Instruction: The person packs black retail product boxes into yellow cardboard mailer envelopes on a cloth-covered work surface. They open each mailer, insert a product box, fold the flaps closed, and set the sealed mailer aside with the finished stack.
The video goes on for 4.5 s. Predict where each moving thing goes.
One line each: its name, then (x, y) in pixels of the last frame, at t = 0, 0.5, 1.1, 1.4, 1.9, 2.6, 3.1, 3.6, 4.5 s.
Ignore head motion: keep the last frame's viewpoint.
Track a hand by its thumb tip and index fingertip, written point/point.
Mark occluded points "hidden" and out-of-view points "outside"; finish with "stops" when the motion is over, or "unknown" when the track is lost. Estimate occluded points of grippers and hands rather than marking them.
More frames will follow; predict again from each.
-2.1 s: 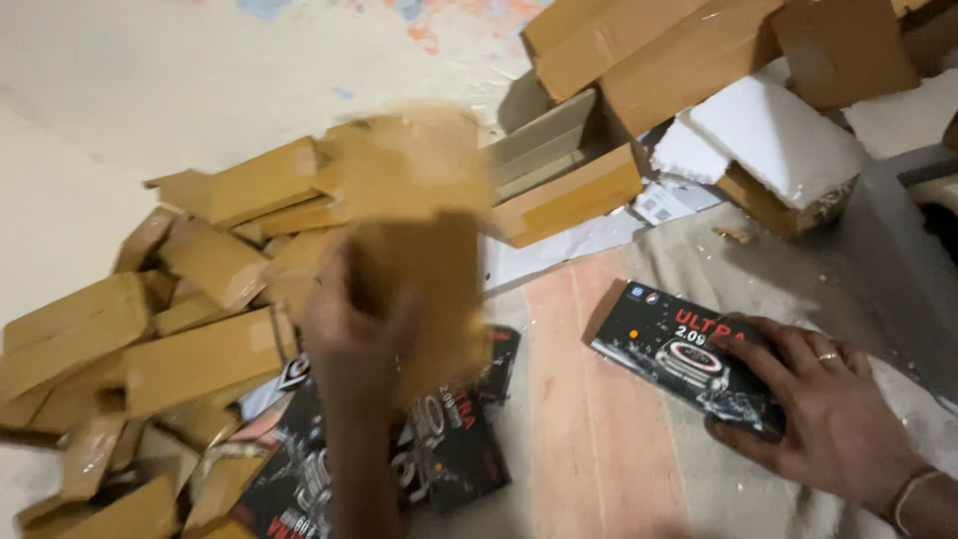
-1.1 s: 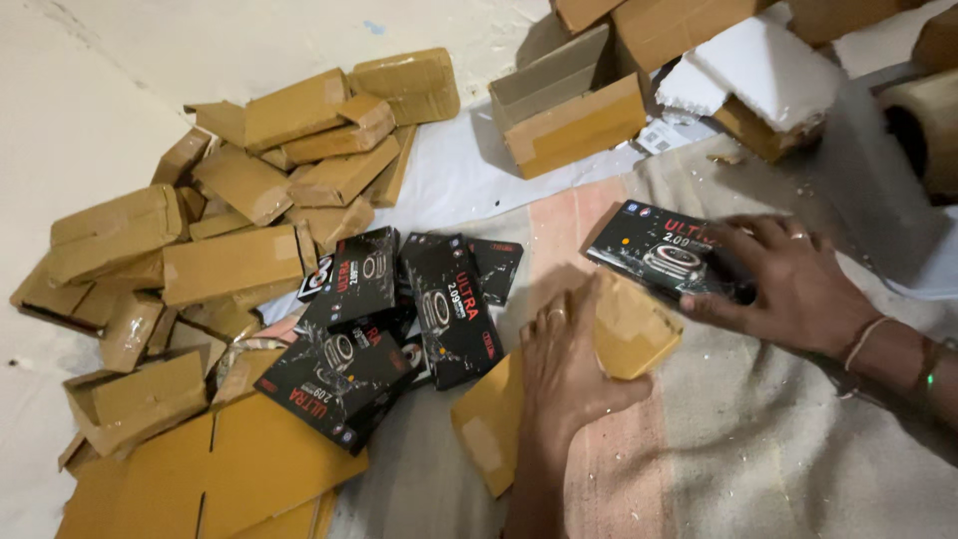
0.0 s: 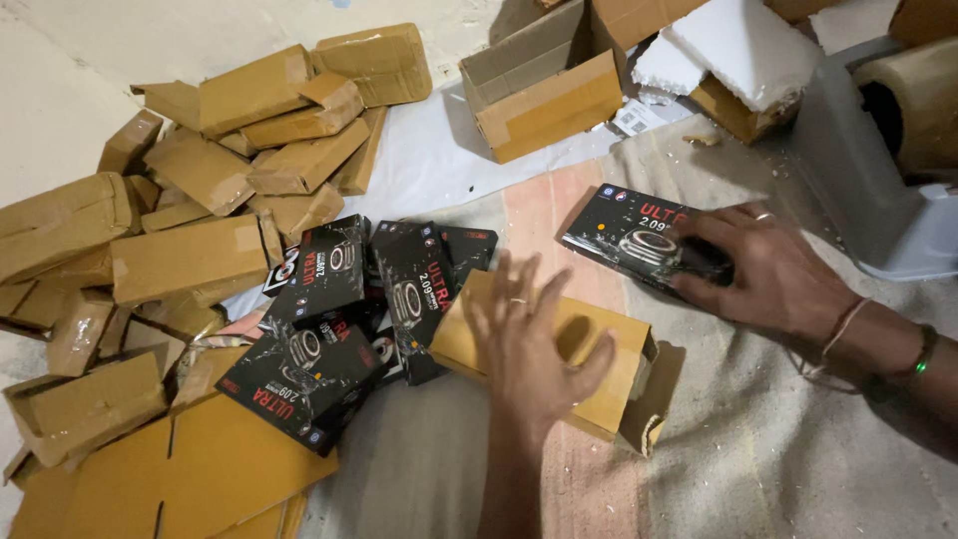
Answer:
yellow cardboard mailer: (546, 352) (549, 423) (547, 427) (543, 429) (528, 421) (535, 418) (554, 398) stops
black ULTRA smartwatch box: (654, 243) (661, 244) (657, 277) (672, 266) (679, 253) (724, 305) (655, 323) (612, 314) (652, 357)
left hand: (598, 329)/(560, 271) (553, 355)/(519, 377) (672, 451)/(602, 326) (638, 462)/(586, 314) (616, 430)/(558, 308) (643, 440)/(574, 293) (670, 410)/(577, 262) (673, 400)/(571, 262) (671, 411)/(610, 304)
right hand: (682, 293)/(682, 236) (696, 311)/(715, 214) (683, 366)/(699, 244) (709, 317)/(740, 211) (735, 212)/(722, 187) (722, 224)/(721, 233) (677, 287)/(639, 253) (646, 346)/(616, 311) (643, 349)/(643, 334)

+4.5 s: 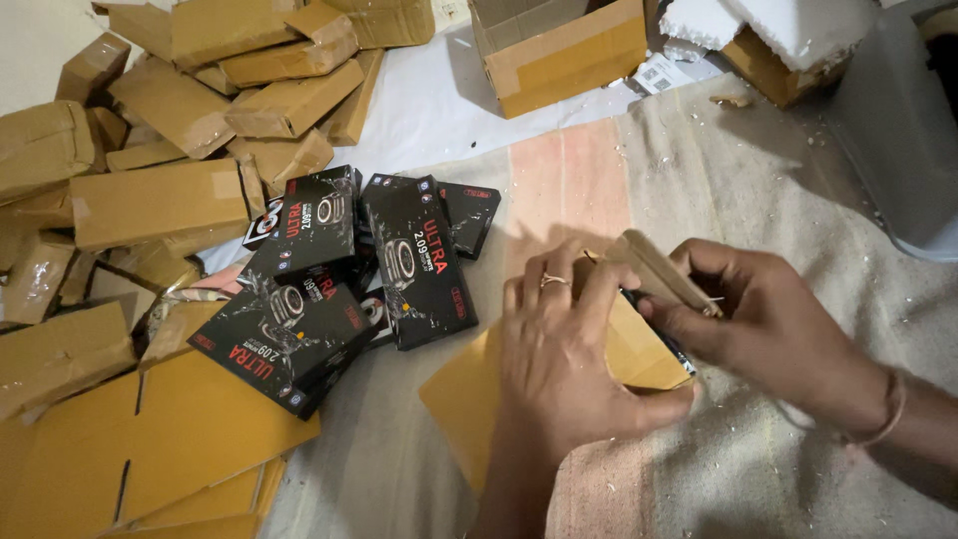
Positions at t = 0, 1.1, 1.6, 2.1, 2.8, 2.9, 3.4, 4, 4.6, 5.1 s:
yellow cardboard mailer: (551, 367) (551, 365) (561, 375) (568, 383) (582, 359) (614, 333) (652, 288) (632, 280) (629, 296) (630, 307)
left hand: (680, 386)/(624, 269) (678, 386)/(644, 238) (690, 395)/(656, 249) (696, 413)/(632, 233) (697, 393)/(618, 230) (668, 391)/(588, 253) (599, 277)/(547, 250) (510, 270)/(507, 261) (446, 298)/(486, 269) (475, 295)/(509, 274)
right hand: (650, 321)/(650, 305) (653, 304)/(626, 264) (665, 292)/(634, 273) (656, 291)/(633, 282) (646, 284)/(633, 252) (673, 257)/(662, 219) (724, 220)/(724, 180) (712, 218)/(709, 185) (710, 243)/(710, 202) (691, 287)/(737, 212)

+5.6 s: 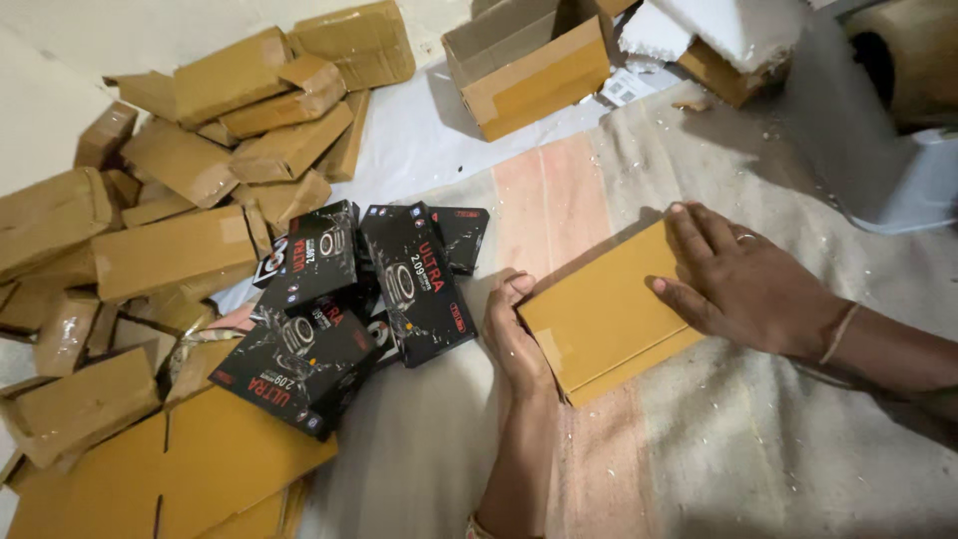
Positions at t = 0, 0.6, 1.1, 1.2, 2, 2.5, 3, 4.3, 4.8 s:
yellow cardboard mailer: (617, 310) (605, 306) (615, 305) (631, 306) (663, 346) (640, 328) (661, 329) (623, 316) (632, 310)
left hand: (502, 287)/(525, 281) (520, 291)/(507, 285) (495, 319)/(499, 303) (498, 317)/(507, 301) (567, 331)/(567, 340) (573, 372)/(550, 330) (587, 329)/(535, 284) (725, 266)/(660, 197) (702, 341)/(594, 248)
right hand: (662, 286)/(682, 209) (649, 278)/(666, 208) (665, 246)/(673, 208) (666, 239)/(669, 224) (701, 247)/(709, 271) (709, 236)/(684, 244) (698, 238)/(658, 235) (702, 187)/(650, 195) (676, 234)/(648, 210)

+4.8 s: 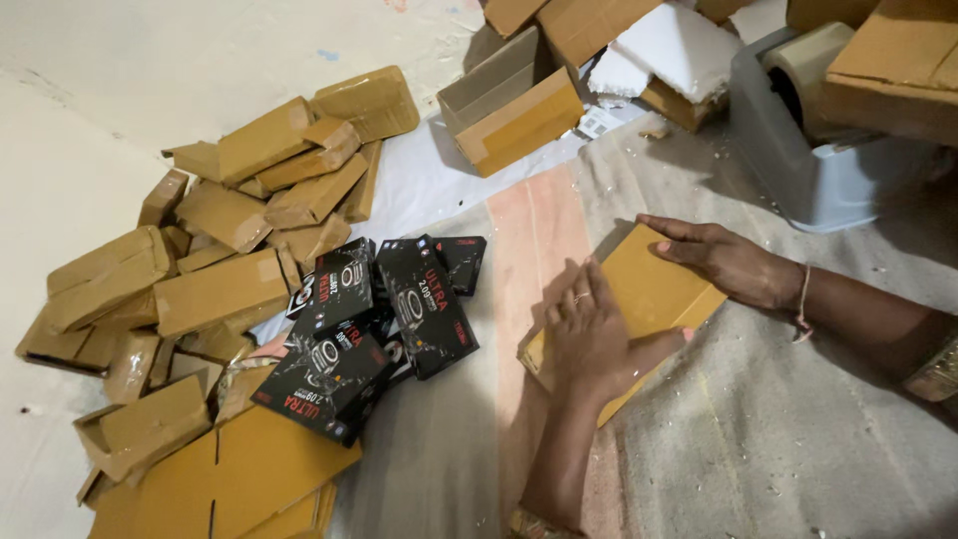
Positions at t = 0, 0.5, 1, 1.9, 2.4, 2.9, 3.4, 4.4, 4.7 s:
yellow cardboard mailer: (624, 319) (635, 320) (613, 333) (631, 323) (625, 330) (624, 337) (603, 331) (622, 327) (616, 330)
left hand: (688, 342)/(585, 265) (651, 357)/(563, 284) (731, 302)/(657, 219) (655, 376)/(565, 291) (571, 357)/(526, 304) (671, 371)/(579, 279) (725, 308)/(632, 214) (627, 384)/(564, 299) (667, 366)/(579, 275)
right hand: (655, 246)/(632, 227) (660, 250)/(638, 226) (672, 224)/(636, 234) (653, 247)/(636, 230) (648, 269)/(634, 230) (650, 263)/(635, 230) (647, 238)/(625, 232) (641, 271)/(628, 226) (641, 264)/(629, 230)

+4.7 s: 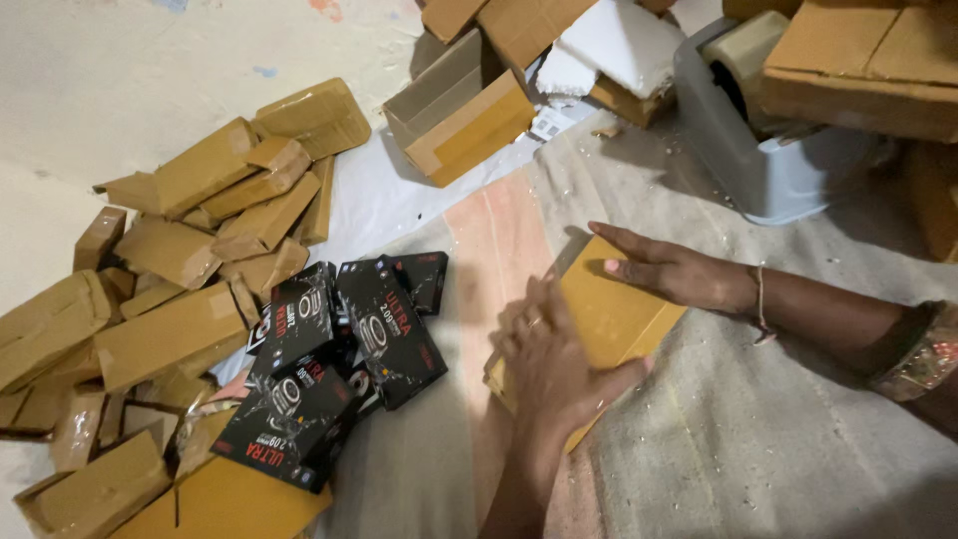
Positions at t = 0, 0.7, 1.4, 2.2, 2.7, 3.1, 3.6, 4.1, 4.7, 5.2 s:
yellow cardboard mailer: (588, 337) (575, 344) (590, 327) (727, 29) outside hidden hidden hidden hidden hidden
black ULTRA smartwatch box: (391, 331) (391, 331) (391, 331) (391, 331) (391, 331) (391, 331) (383, 321) (409, 308) (577, 312) (592, 312)
left hand: (641, 370)/(545, 283) (689, 312)/(588, 231) (616, 405)/(512, 312) (713, 201)/(566, 43) outside unknown
right hand: (606, 267)/(592, 231) (606, 246)/(586, 233) (602, 266)/(595, 234) (741, 99)/(639, 109) (647, 154)/(585, 181) (615, 204)/(578, 236) (625, 269)/(621, 277) (647, 274)/(644, 280) (614, 294)/(614, 313) (611, 302)/(609, 310)

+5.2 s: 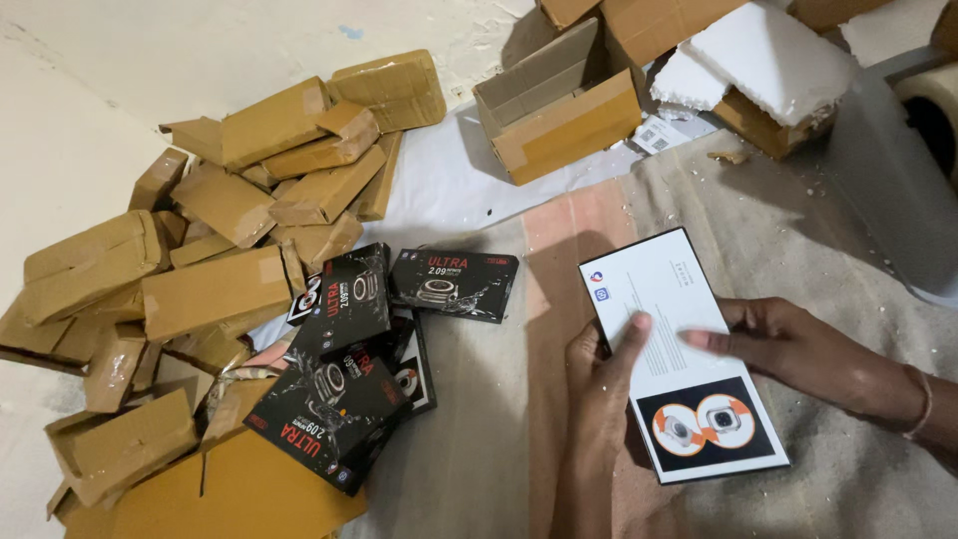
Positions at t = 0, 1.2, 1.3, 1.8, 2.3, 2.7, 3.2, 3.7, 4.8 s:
black ULTRA smartwatch box: (683, 355) (671, 327) (671, 332) (686, 364) (700, 384) (695, 337) (803, 164) (751, 184) (745, 230)
yellow cardboard mailer: (217, 293) (217, 293) (217, 293) (217, 293) (223, 297) (425, 298) (634, 369) (600, 389) (573, 395)
left hand: (639, 318)/(647, 313) (578, 315)/(566, 300) (576, 316)/(565, 302) (293, 262)/(290, 267) (260, 265)/(276, 275) (502, 296)/(527, 284) (746, 347)/(679, 278) (702, 406)/(649, 306) (666, 395)/(592, 288)
right hand: (693, 342)/(683, 348) (709, 304)/(732, 254) (700, 308)/(738, 270) (715, 320)/(732, 320) (724, 317)/(733, 319) (737, 273)/(737, 269) (874, 125)/(858, 131) (851, 134)/(878, 116) (792, 167)/(843, 143)

